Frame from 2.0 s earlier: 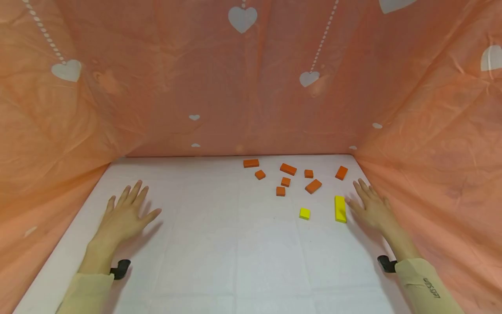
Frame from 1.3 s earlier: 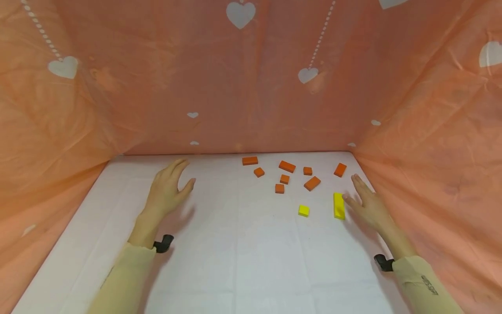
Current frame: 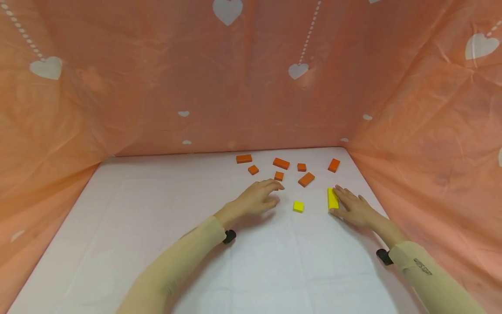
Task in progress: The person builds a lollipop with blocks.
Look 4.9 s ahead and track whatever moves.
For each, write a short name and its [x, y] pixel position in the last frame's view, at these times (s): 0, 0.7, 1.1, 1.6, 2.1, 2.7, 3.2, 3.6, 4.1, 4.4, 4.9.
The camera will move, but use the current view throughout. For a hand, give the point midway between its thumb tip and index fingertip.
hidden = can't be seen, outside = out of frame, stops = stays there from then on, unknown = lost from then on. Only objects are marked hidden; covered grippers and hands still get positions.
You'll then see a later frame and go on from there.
long yellow block: [333, 199] [333, 199] [333, 200] [328, 201] [318, 199] [288, 201] [249, 212] [234, 215] stops
small yellow square block: [299, 207] [299, 207] [298, 207] [298, 207] [289, 201] [260, 191] [231, 187] [221, 186] [221, 186] [220, 186] [228, 190]
left hand: [278, 195] [291, 205] [295, 206] [294, 207] [284, 201] [256, 192] [227, 187] [216, 186] [216, 186] [216, 186] [224, 191]
right hand: [328, 200] [328, 202] [328, 202] [324, 204] [313, 202] [284, 205] [244, 215] [228, 217] [226, 218] [229, 215] [229, 228]

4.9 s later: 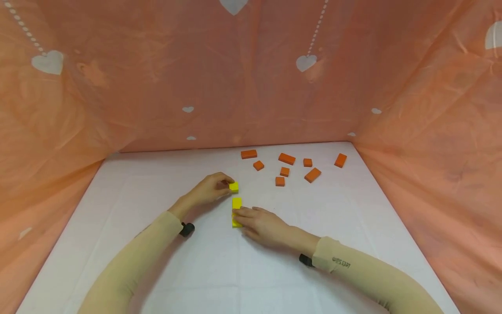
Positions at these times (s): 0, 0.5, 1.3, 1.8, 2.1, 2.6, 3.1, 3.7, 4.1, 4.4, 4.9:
left hand: [229, 188] [232, 192] [232, 192] [232, 192] [232, 193] [232, 194] [232, 194] [230, 191] [230, 202] [230, 212] [231, 219]

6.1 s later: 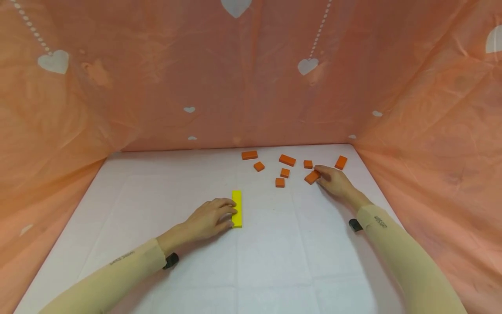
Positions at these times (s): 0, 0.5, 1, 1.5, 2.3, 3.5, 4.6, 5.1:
orange rectangular block: [312, 177] [312, 177] [313, 181] [314, 182] [271, 175] [237, 187] stops
right hand: [313, 174] [313, 175] [315, 179] [316, 180] [272, 176] [237, 186] [238, 186] [246, 175]

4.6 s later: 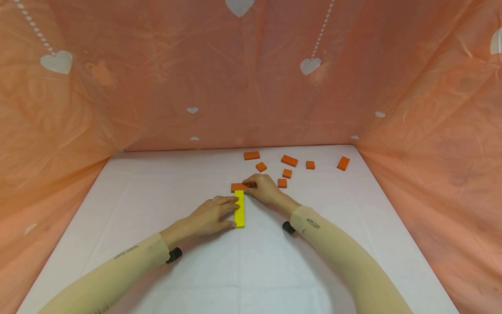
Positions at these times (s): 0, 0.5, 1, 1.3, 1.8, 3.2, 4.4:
small orange square block: [282, 183] [282, 183] [282, 183] [282, 183] [282, 183] [256, 173] [235, 177]
right hand: [240, 187] [248, 176] [276, 170] [283, 177] [282, 184] [255, 174] [232, 179]

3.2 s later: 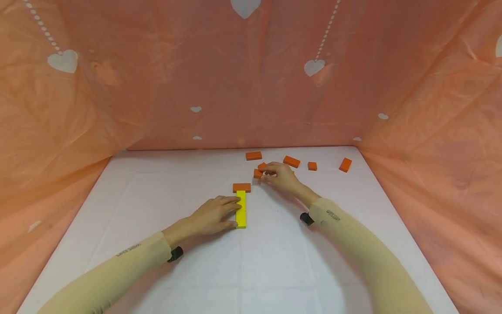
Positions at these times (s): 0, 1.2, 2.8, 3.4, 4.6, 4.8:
small orange square block: [258, 174] [237, 177] stops
right hand: [257, 175] [235, 179] [235, 178] [235, 178] [291, 169] [289, 172]

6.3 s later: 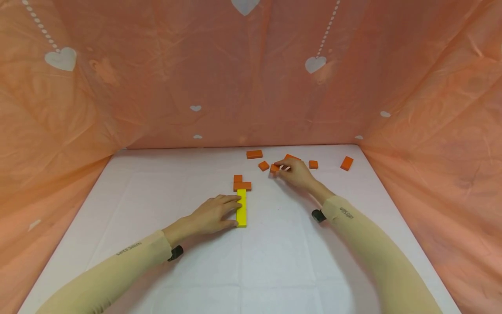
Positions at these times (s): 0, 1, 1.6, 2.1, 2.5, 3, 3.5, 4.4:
small orange square block: [275, 169] [248, 177] stops
right hand: [273, 168] [245, 176] [244, 177] [243, 177] [244, 177] [245, 176] [256, 163] [257, 155]

